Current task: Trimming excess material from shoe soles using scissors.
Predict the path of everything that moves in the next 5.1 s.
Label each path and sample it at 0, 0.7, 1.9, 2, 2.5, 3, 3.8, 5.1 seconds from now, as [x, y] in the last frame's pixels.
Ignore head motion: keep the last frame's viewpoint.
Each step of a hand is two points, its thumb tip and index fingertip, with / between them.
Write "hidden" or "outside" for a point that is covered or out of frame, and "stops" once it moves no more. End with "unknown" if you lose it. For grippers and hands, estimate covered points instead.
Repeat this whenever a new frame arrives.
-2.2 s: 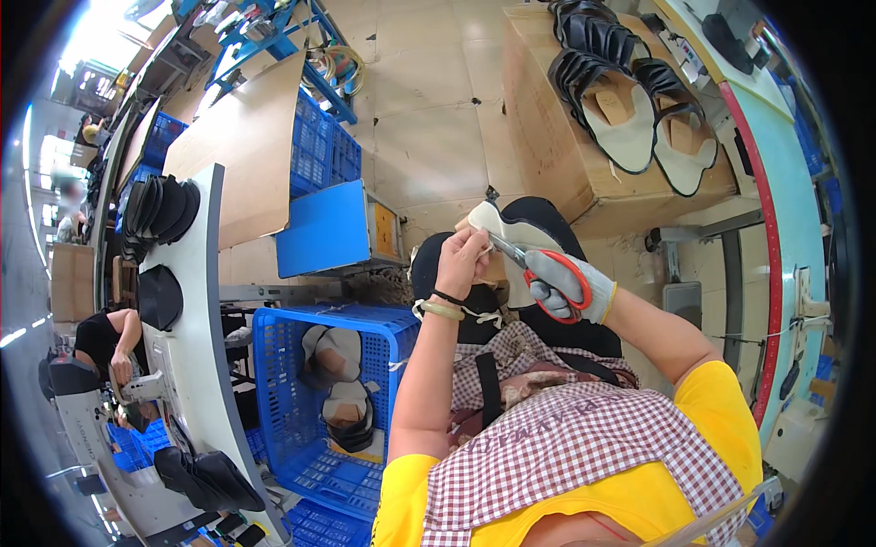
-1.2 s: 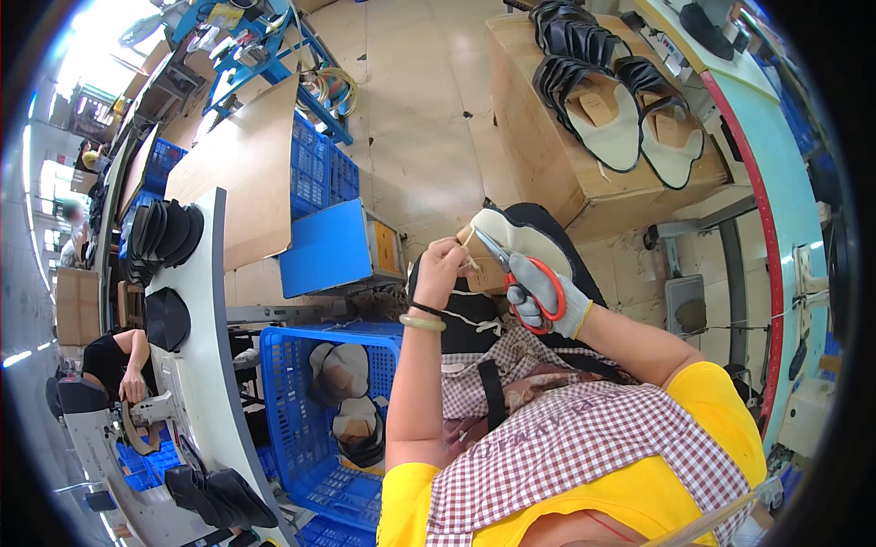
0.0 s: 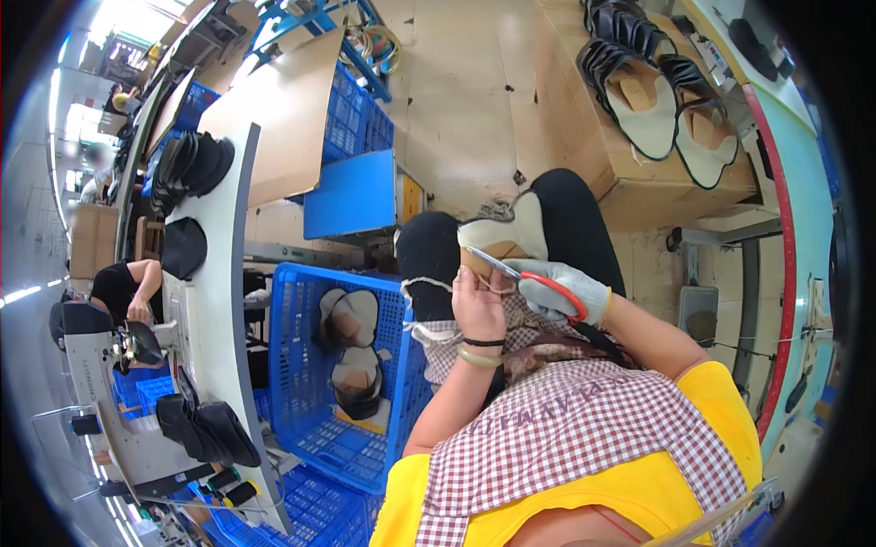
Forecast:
red-handled scissors: [531, 282] [562, 311] [556, 310] [560, 310] [594, 290] [636, 242] [589, 197] [658, 139]
cream-lined black shoe upper: [504, 239] [510, 262] [538, 256] [541, 258] [558, 244] [550, 238] [588, 275] [641, 119]
left hand: [460, 267]/[471, 257] [484, 276]/[479, 259] [520, 303]/[522, 304] [497, 305]/[498, 307] [533, 253]/[531, 233] [393, 228]/[383, 195] [561, 270]/[585, 256] [354, 298]/[349, 299]
right hand: [524, 278]/[505, 265] [565, 307]/[539, 300] [550, 305]/[535, 291] [556, 301]/[542, 290] [596, 281]/[577, 270] [635, 233]/[618, 225] [600, 201]/[559, 183] [695, 133]/[701, 128]

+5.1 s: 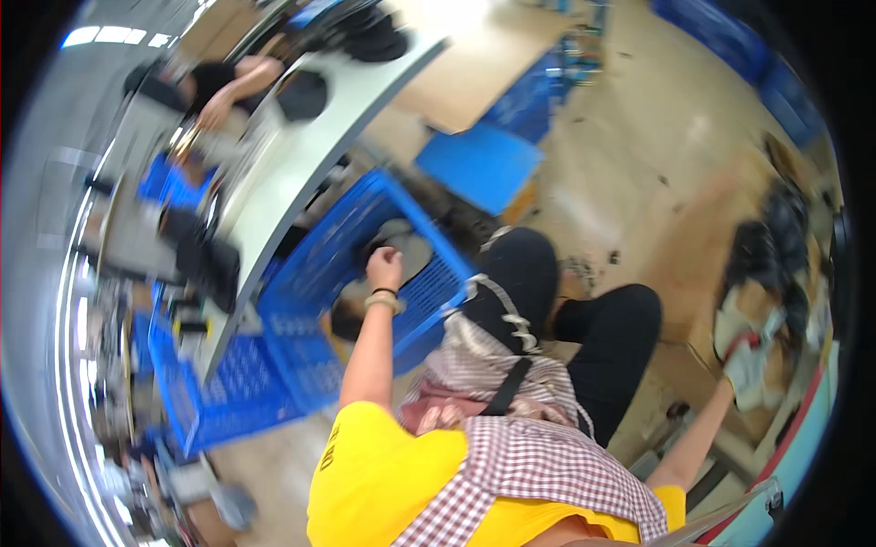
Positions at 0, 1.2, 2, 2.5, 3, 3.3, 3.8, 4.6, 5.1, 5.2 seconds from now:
red-handled scissors: [750, 339] [644, 267] [697, 287] [690, 303] [656, 362] [631, 399] [617, 395] [596, 390] [588, 395] [589, 397]
cream-lined black shoe upper: [350, 309] [412, 280] [594, 297] [634, 323] [626, 306] [638, 315] [642, 312] [647, 308] [646, 316] [643, 314]
left hand: [431, 247]/[425, 244] [396, 296]/[396, 300] [535, 240]/[551, 253] [575, 346]/[577, 337] [587, 326]/[575, 312] [588, 332]/[593, 331] [579, 326]/[580, 325] [583, 325]/[582, 325] [589, 338]/[589, 343] [589, 344]/[590, 348]
right hand: [777, 363]/[783, 364] [629, 253]/[637, 218] [677, 282]/[696, 264] [679, 292]/[699, 284] [645, 360]/[658, 337] [632, 404]/[630, 372] [619, 392]/[605, 397] [611, 376]/[592, 355] [608, 384]/[587, 370] [609, 385]/[586, 375]

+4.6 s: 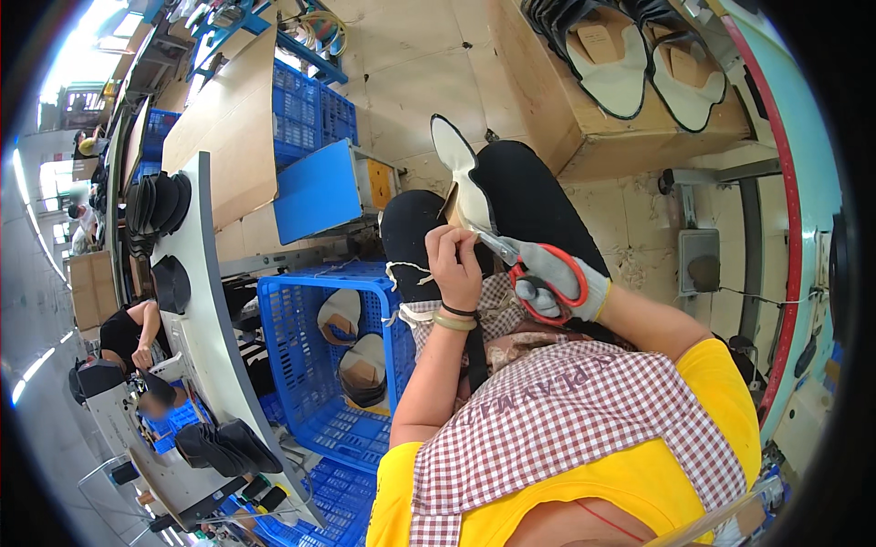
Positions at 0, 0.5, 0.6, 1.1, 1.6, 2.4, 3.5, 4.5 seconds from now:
red-handled scissors: [531, 269] [532, 279] [534, 280] [530, 272] [551, 271] [564, 265] [554, 234] [572, 266]
cream-lined black shoe upper: [460, 181] [474, 181] [470, 182] [478, 182] [494, 205] [496, 213] [504, 211] [521, 221]
left hand: [468, 236]/[467, 237] [486, 239]/[492, 241] [493, 242]/[498, 243] [505, 253]/[507, 253] [513, 295]/[508, 298] [512, 239]/[507, 240] [541, 252]/[537, 251] [546, 304]/[541, 298]
right hand: [526, 249]/[502, 248] [534, 255]/[511, 262] [536, 256]/[514, 266] [532, 249]/[515, 244] [550, 253]/[536, 255] [558, 253]/[546, 243] [539, 223]/[546, 237] [572, 246]/[547, 248]

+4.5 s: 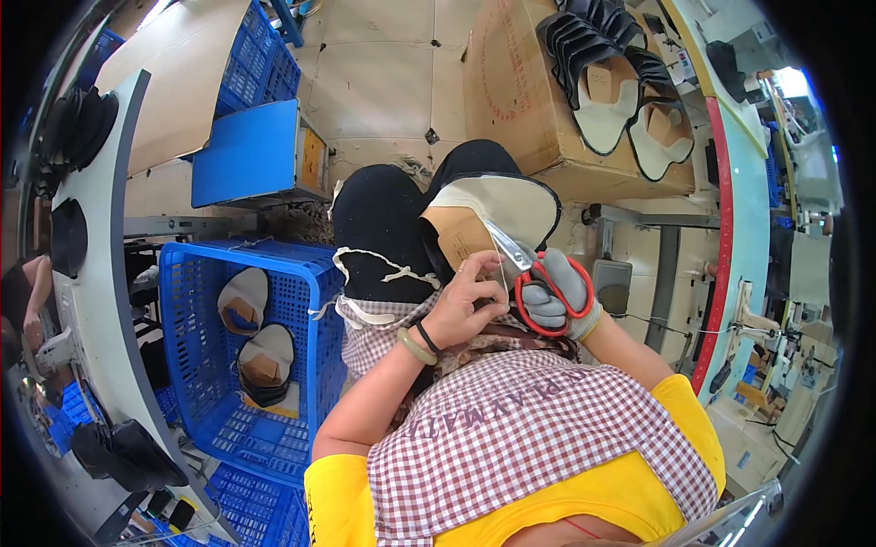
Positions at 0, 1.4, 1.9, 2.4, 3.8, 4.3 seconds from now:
red-handled scissors: [537, 278] [521, 257] [520, 278] [506, 286] [500, 267] [508, 255]
cream-lined black shoe upper: [490, 226] [485, 187] [483, 211] [482, 212] [481, 203] [476, 198]
left hand: [504, 311]/[501, 305] [480, 191]/[477, 186] [468, 217]/[466, 217] [469, 217]/[468, 215] [462, 222]/[458, 221] [460, 227]/[457, 229]
right hand: [542, 259]/[510, 257] [521, 247]/[512, 262] [524, 262]/[512, 277] [510, 270]/[494, 282] [495, 264]/[481, 244] [504, 247]/[487, 226]

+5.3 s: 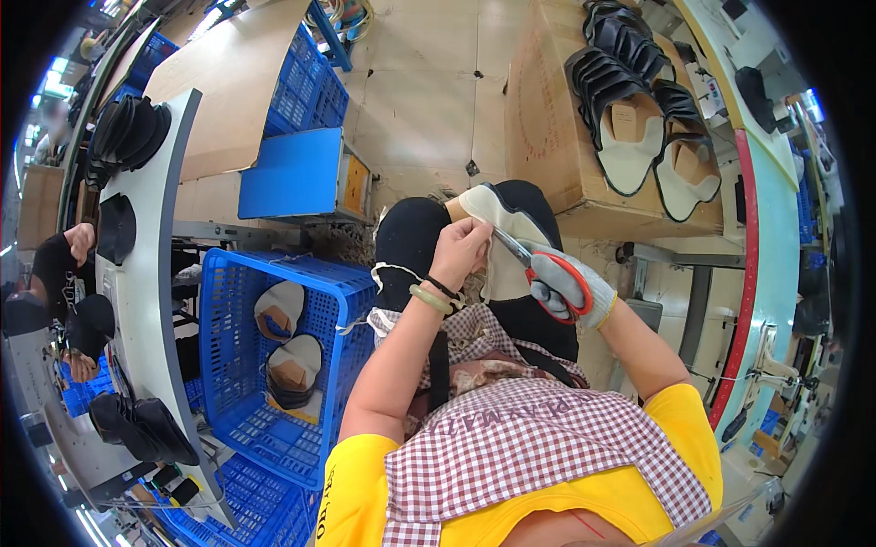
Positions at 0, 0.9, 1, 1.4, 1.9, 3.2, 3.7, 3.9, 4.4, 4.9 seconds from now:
red-handled scissors: [542, 271] [518, 248] [514, 251] [509, 250] [506, 279] [602, 237] [565, 195] [632, 213] [670, 230] [642, 170]
cream-lined black shoe upper: [498, 232] [497, 228] [495, 228] [494, 226] [486, 243] [477, 218] [511, 216] [548, 190] [648, 159] [633, 158]
left hand: [488, 223]/[486, 239] [475, 248]/[470, 257] [467, 238]/[461, 247] [459, 208]/[446, 213] [434, 240]/[434, 249] [326, 257]/[302, 235] [497, 289]/[504, 275] [489, 204]/[491, 196] [601, 147]/[603, 102] [325, 229]/[313, 218]
right hand: [536, 259]/[519, 248] [506, 231]/[497, 243] [504, 233]/[495, 242] [503, 239]/[491, 240] [506, 269]/[481, 258] [573, 238]/[586, 194] [545, 198]/[566, 159] [609, 202]/[628, 173] [659, 212]/[671, 211] [632, 164]/[631, 159]

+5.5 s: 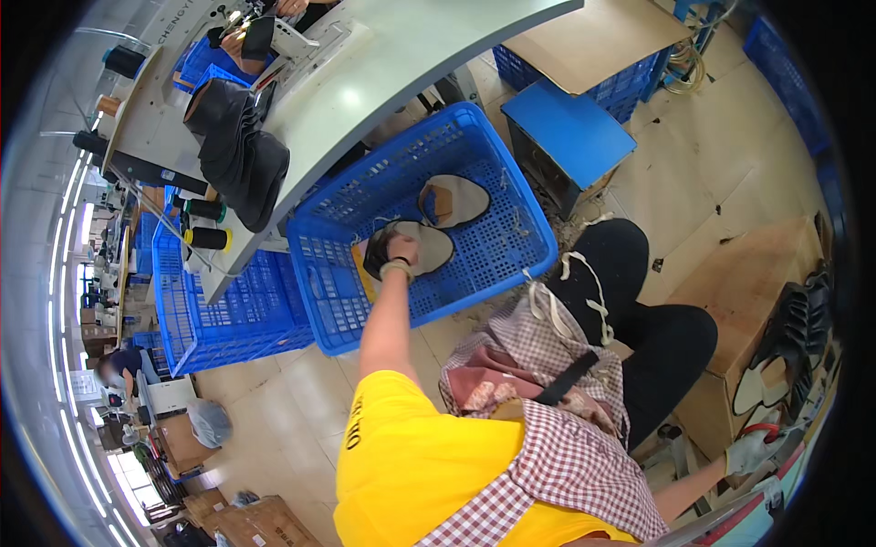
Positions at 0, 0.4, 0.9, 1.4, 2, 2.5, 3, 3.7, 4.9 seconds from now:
red-handled scissors: [761, 431] [766, 398] [725, 314] [716, 303] [713, 311] [712, 308] [715, 306] [710, 308] [719, 330]
stack of black shoe uppers: [238, 148] [238, 148] [237, 150] [233, 156] [235, 172] [234, 150] [369, 247] [448, 216] [479, 200]
cream-lined black shoe upper: [416, 248] [453, 209] [455, 202] [455, 202] [455, 202] [455, 202] [455, 202] hidden hidden
cream-lined black shoe upper: hidden [403, 249] [403, 249] [403, 249] [403, 249] [403, 249] [403, 249] [403, 249] [489, 241]
left hand: [396, 236]/[390, 231] [444, 226]/[438, 219] [289, 174]/[255, 154] [244, 185]/[227, 160] [280, 212]/[235, 190] [256, 193]/[234, 169] [331, 287]/[329, 257] [443, 232]/[454, 233] [441, 240]/[440, 216]
right hand: [770, 414]/[779, 419] [768, 389]/[788, 384] [724, 304]/[744, 285] [707, 298]/[730, 287] [709, 301]/[731, 291] [708, 301]/[729, 293] [710, 301]/[730, 293] [703, 301]/[727, 290] [713, 317]/[735, 310]

